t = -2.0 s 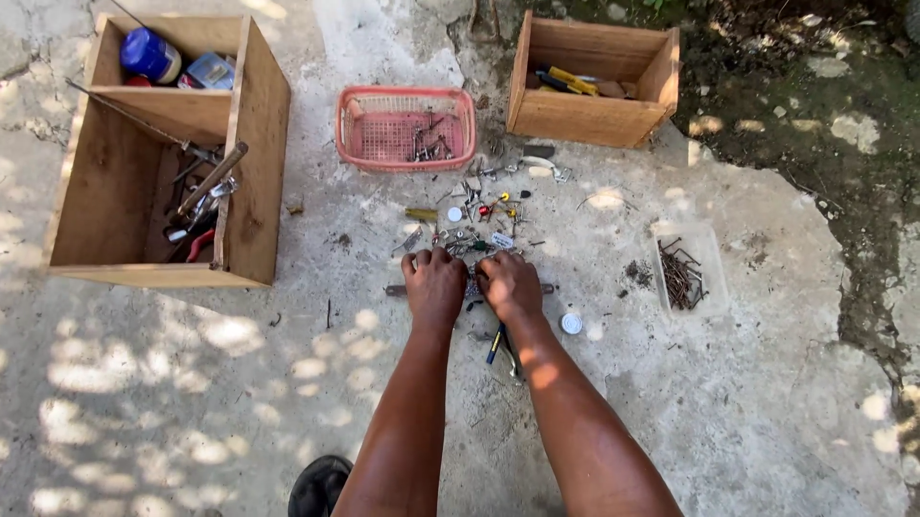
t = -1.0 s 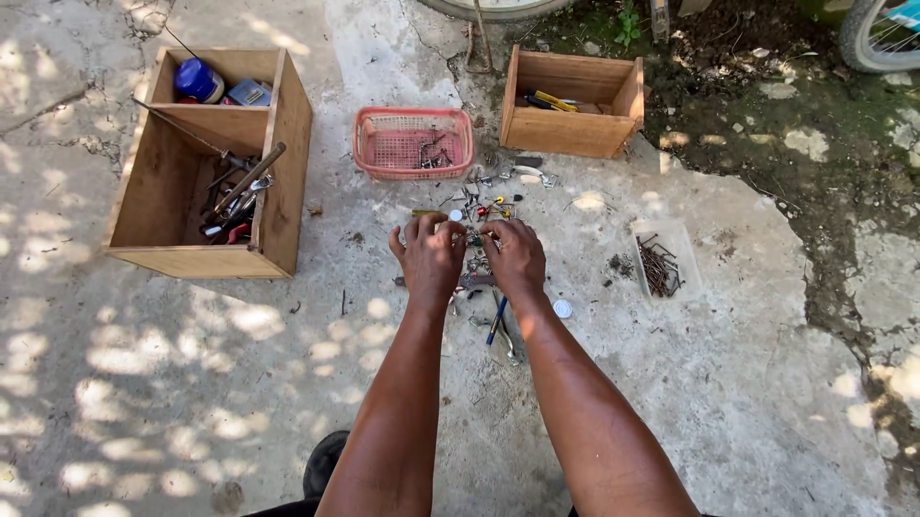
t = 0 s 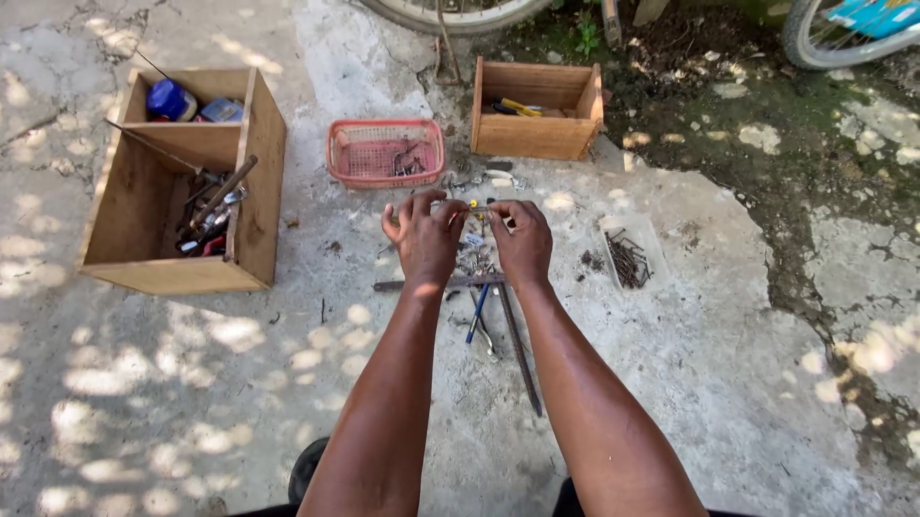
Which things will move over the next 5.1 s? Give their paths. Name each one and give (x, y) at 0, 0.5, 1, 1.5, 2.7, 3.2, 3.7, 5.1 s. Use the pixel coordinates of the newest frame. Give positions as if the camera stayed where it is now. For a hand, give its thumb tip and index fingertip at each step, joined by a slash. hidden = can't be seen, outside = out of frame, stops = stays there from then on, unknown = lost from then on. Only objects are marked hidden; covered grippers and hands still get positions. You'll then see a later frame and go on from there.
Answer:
thin rusty nail: (479, 210) (513, 212) (560, 221) (603, 225) (627, 236) hidden hidden hidden
left hand: (464, 217)/(464, 210) (500, 214)/(498, 205) (549, 221)/(546, 216) (592, 224)/(591, 218) (616, 236)/(616, 225) (583, 234)/(581, 223) (519, 227)/(517, 216) (430, 244)/(422, 224)
right hand: (491, 214)/(494, 207) (526, 217)/(529, 215) (573, 224)/(576, 228) (611, 233)/(614, 232) (630, 252)/(641, 243) (595, 235)/(604, 228) (536, 231)/(544, 221) (457, 240)/(459, 228)

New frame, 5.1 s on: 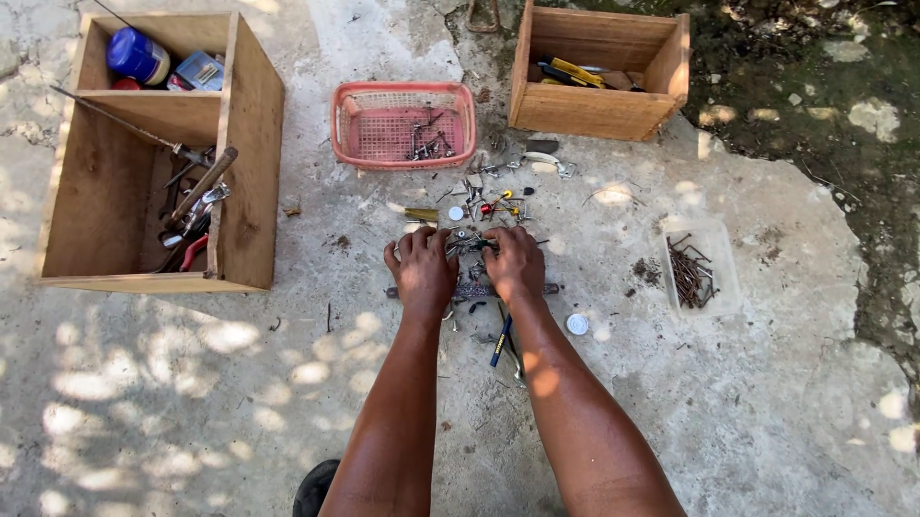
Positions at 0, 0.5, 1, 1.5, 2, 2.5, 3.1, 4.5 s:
thin rusty nail: hidden hidden hidden hidden hidden hidden (482, 248) (608, 253)
left hand: (453, 258)/(444, 233) (470, 263)/(468, 242) (452, 258)/(439, 239) (448, 252)/(443, 249) (448, 258)/(444, 253) (456, 257)/(450, 249) (475, 255)/(470, 244) (593, 258)/(588, 249)
right hand: (486, 251)/(489, 237) (484, 256)/(493, 247) (476, 256)/(474, 241) (464, 254)/(466, 241) (465, 261)/(467, 250) (473, 258)/(475, 245) (492, 257)/(496, 245) (618, 260)/(626, 254)

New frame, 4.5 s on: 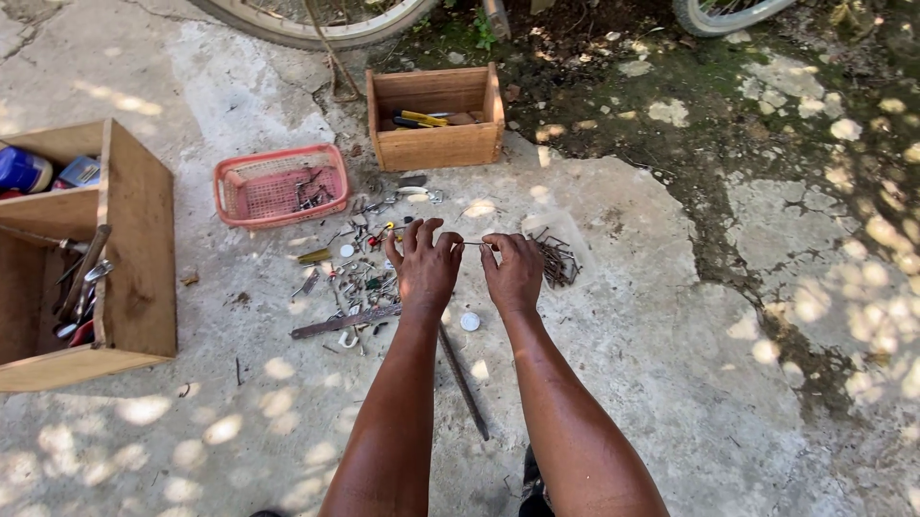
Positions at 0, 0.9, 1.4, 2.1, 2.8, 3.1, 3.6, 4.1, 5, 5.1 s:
thin rusty nail: (473, 243) (553, 249) hidden hidden hidden hidden hidden hidden hidden hidden
left hand: (461, 249)/(456, 243) (542, 256)/(537, 248) (545, 258)/(538, 243) (495, 251)/(487, 236) (373, 273)/(364, 260) (346, 281)/(340, 268) (386, 289)/(381, 276) (403, 293)/(400, 283) stops
right hand: (482, 247)/(488, 241) (560, 264)/(566, 256) (558, 264)/(565, 255) (501, 253)/(508, 246) (396, 272)/(399, 261) (376, 280)/(380, 267) (407, 283)/(406, 271) (417, 288)/(417, 276) stops

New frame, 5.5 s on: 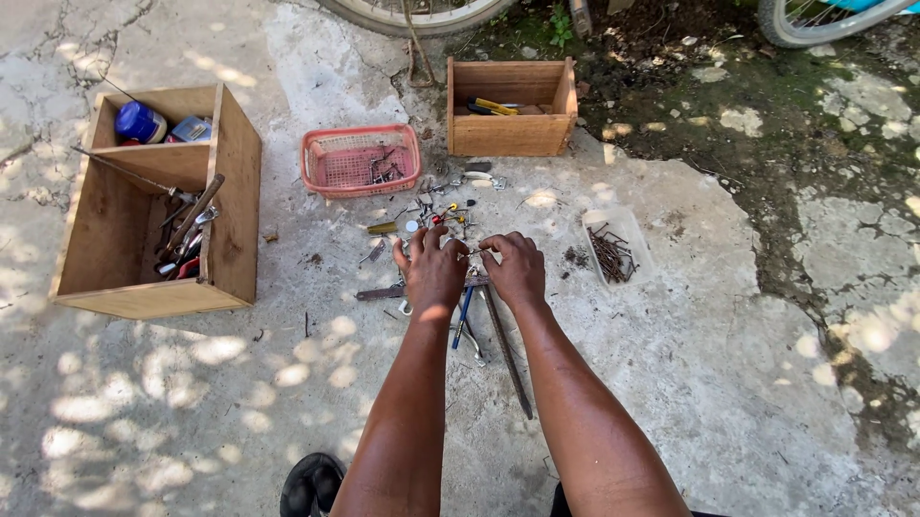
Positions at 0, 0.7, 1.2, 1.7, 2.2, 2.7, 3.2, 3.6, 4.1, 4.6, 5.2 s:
thin rusty nail: (474, 251) (526, 246) (571, 247) (595, 247) hidden hidden hidden hidden hidden hidden hidden
left hand: (468, 263)/(464, 252) (519, 252)/(516, 245) (562, 249)/(560, 244) (586, 249)/(585, 240) (590, 247)/(587, 239) (552, 241)/(548, 230) (473, 249)/(468, 238) (410, 254)/(403, 244) (398, 254)/(392, 242) stops
right hand: (483, 256)/(485, 247) (535, 254)/(540, 247) (578, 256)/(583, 250) (600, 259)/(606, 254) (601, 259)/(608, 253) (560, 241)/(566, 238) (490, 250)/(495, 243) (438, 252)/(443, 244) (413, 256)/(415, 246) stops

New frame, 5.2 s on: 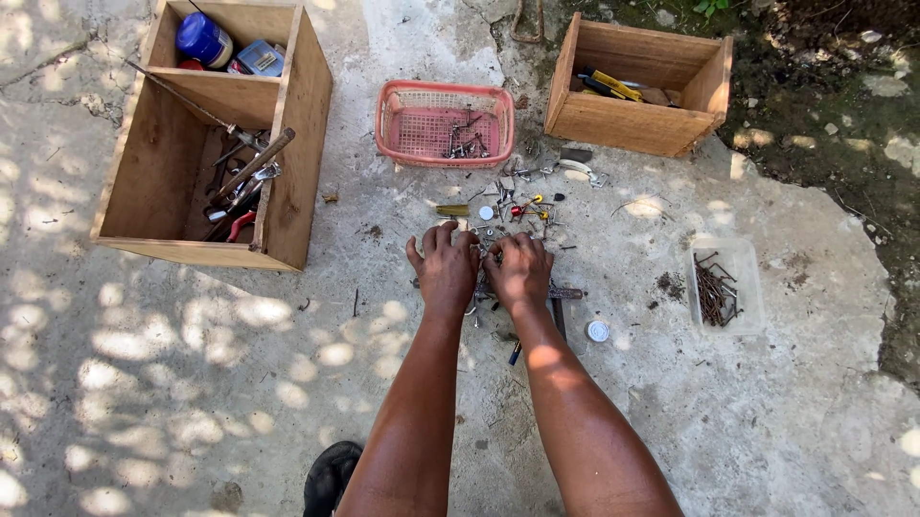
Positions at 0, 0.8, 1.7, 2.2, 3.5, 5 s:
thin rusty nail: hidden hidden (552, 244) (604, 256) (707, 287) hidden
left hand: (475, 252)/(472, 243) (478, 262)/(476, 255) (537, 250)/(533, 242) (593, 261)/(588, 250) (697, 284)/(688, 278) (641, 269)/(639, 250)
right hand: (488, 260)/(495, 252) (501, 265)/(509, 260) (566, 249)/(572, 247) (616, 264)/(623, 259) (718, 297)/(723, 294) (649, 270)/(660, 261)

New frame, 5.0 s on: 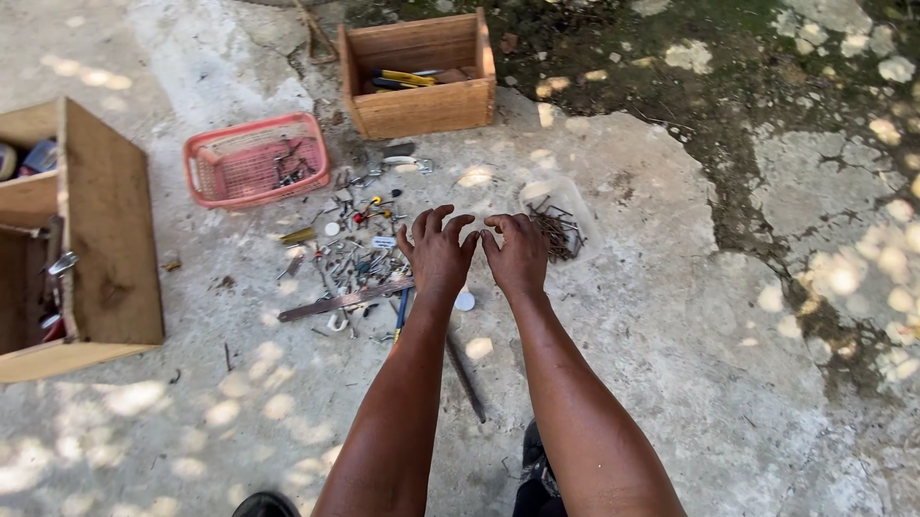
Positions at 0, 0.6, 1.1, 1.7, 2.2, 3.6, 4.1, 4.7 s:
thin rusty nail: hidden hidden hidden hidden hidden (379, 239) (390, 239) (430, 237)
left hand: (475, 237)/(469, 221) (392, 264)/(381, 249) (349, 272)/(336, 258) (379, 244)/(370, 225) (388, 240)/(380, 225) (370, 245)/(365, 236) (379, 249)/(376, 244) (419, 251)/(415, 244)
right hand: (485, 235)/(490, 224) (405, 262)/(407, 249) (381, 260)/(382, 246) (392, 236)/(400, 222) (400, 236)/(407, 231) (391, 246)/(394, 236) (402, 242)/(405, 234) (440, 239)/(443, 230)

